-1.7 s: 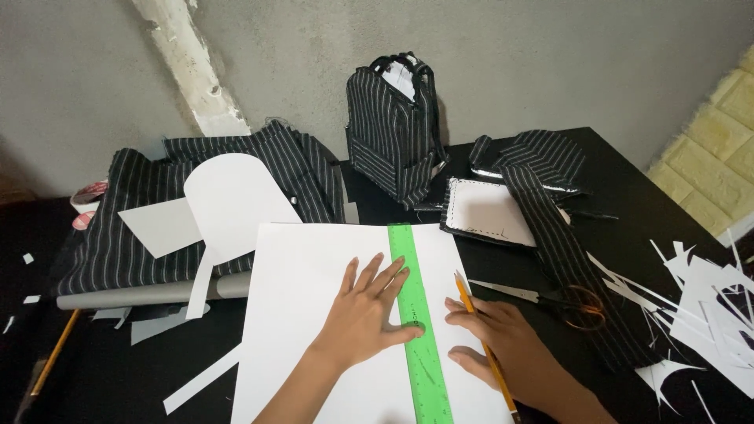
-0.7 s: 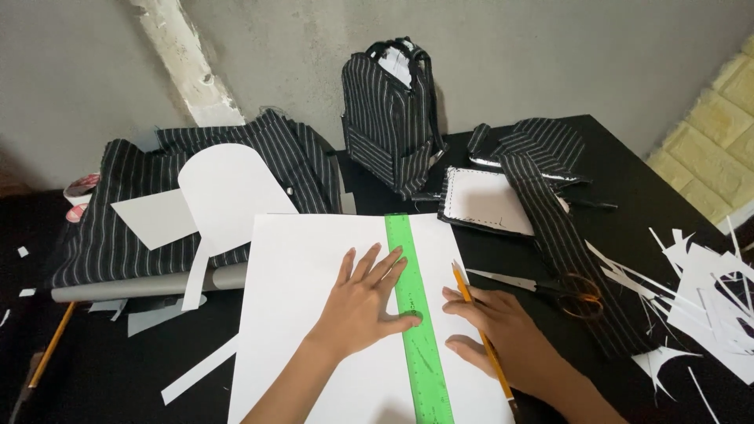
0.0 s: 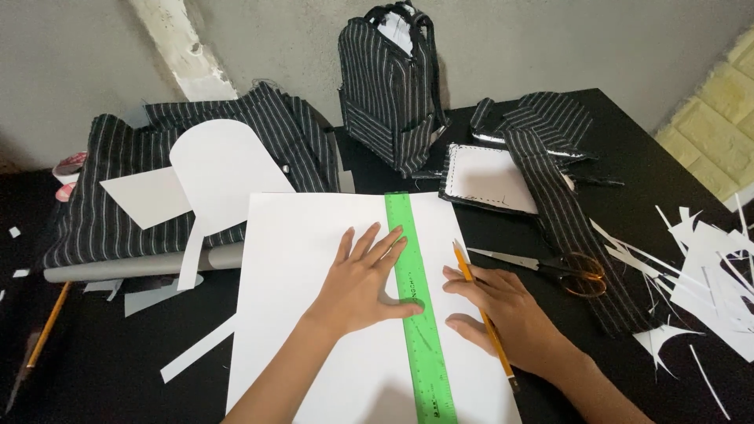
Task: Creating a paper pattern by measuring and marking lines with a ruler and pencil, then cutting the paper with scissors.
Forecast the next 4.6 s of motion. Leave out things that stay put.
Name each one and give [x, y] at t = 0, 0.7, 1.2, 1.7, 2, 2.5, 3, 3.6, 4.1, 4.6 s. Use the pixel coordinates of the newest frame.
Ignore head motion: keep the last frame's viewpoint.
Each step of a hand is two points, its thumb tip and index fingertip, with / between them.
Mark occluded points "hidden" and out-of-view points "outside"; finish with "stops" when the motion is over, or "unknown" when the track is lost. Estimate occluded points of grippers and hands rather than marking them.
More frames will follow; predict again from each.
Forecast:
green plastic ruler: [415, 304] [416, 303] [415, 304] [414, 301] [414, 299] [413, 298] [412, 294] [410, 293] [400, 300] [390, 307]
yellow pencil: [484, 314] [486, 314] [485, 315] [485, 316] [500, 295] [484, 292] [463, 266] [442, 217] [508, 286] [536, 243]
left hand: [421, 312]/[403, 241] [422, 310]/[405, 240] [423, 310]/[404, 239] [422, 310]/[403, 238] [421, 309]/[401, 241] [422, 310]/[400, 240] [422, 311]/[402, 241] [421, 310]/[400, 240] [384, 289]/[407, 263] [369, 329]/[397, 302]
right hand: [451, 324]/[450, 290] [451, 322]/[448, 290] [450, 323]/[448, 290] [449, 323]/[447, 292] [481, 275]/[454, 256] [468, 280]/[445, 277] [448, 256]/[430, 254] [431, 205]/[420, 201] [492, 275]/[491, 262] [543, 253]/[545, 231]

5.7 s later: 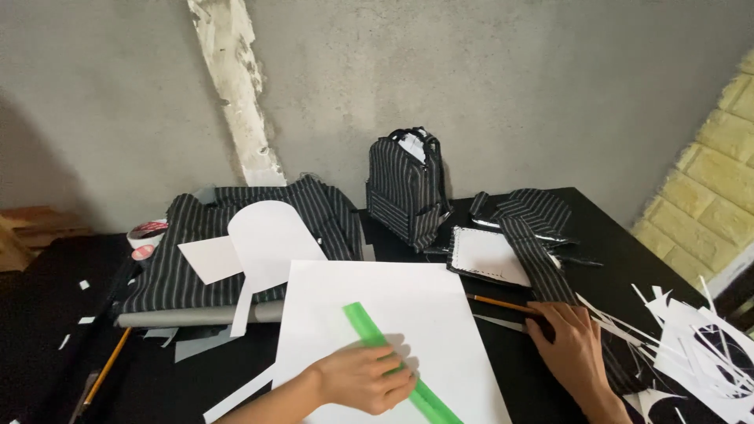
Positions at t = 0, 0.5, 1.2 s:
green plastic ruler: [401, 372] [172, 356] [97, 421]
left hand: [408, 379]/[410, 375] [137, 395]/[133, 380] [288, 397]/[250, 359]
right hand: [530, 326]/[530, 307] [539, 328]/[528, 313] [573, 352]/[554, 318]

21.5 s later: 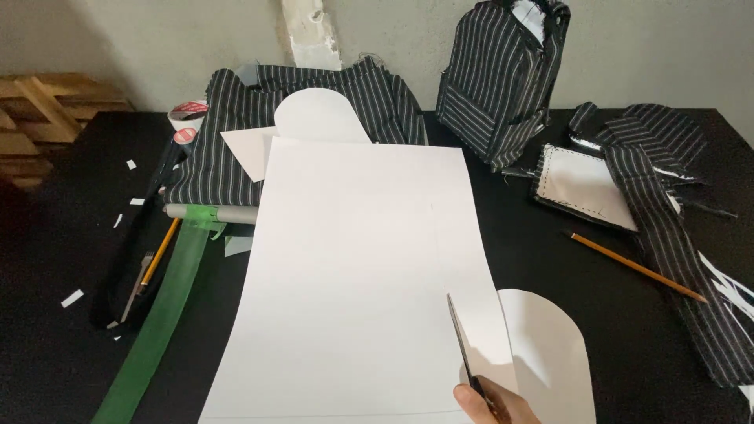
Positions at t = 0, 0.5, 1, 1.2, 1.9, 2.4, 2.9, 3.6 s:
large white paper sheet: hidden hidden [361, 284] [362, 268] [371, 273] [374, 225] [369, 137] [314, 59]
orange-handled scissors: [470, 371] [462, 362] [467, 352] [468, 328] [479, 322] [484, 318] [493, 255] [494, 196]
right hand: [458, 380]/[472, 407] [452, 363]/[460, 402] [453, 348]/[456, 391] [449, 327]/[475, 374] [459, 329]/[473, 354] [469, 334]/[467, 338] [500, 285]/[485, 246] [478, 233]/[447, 192]

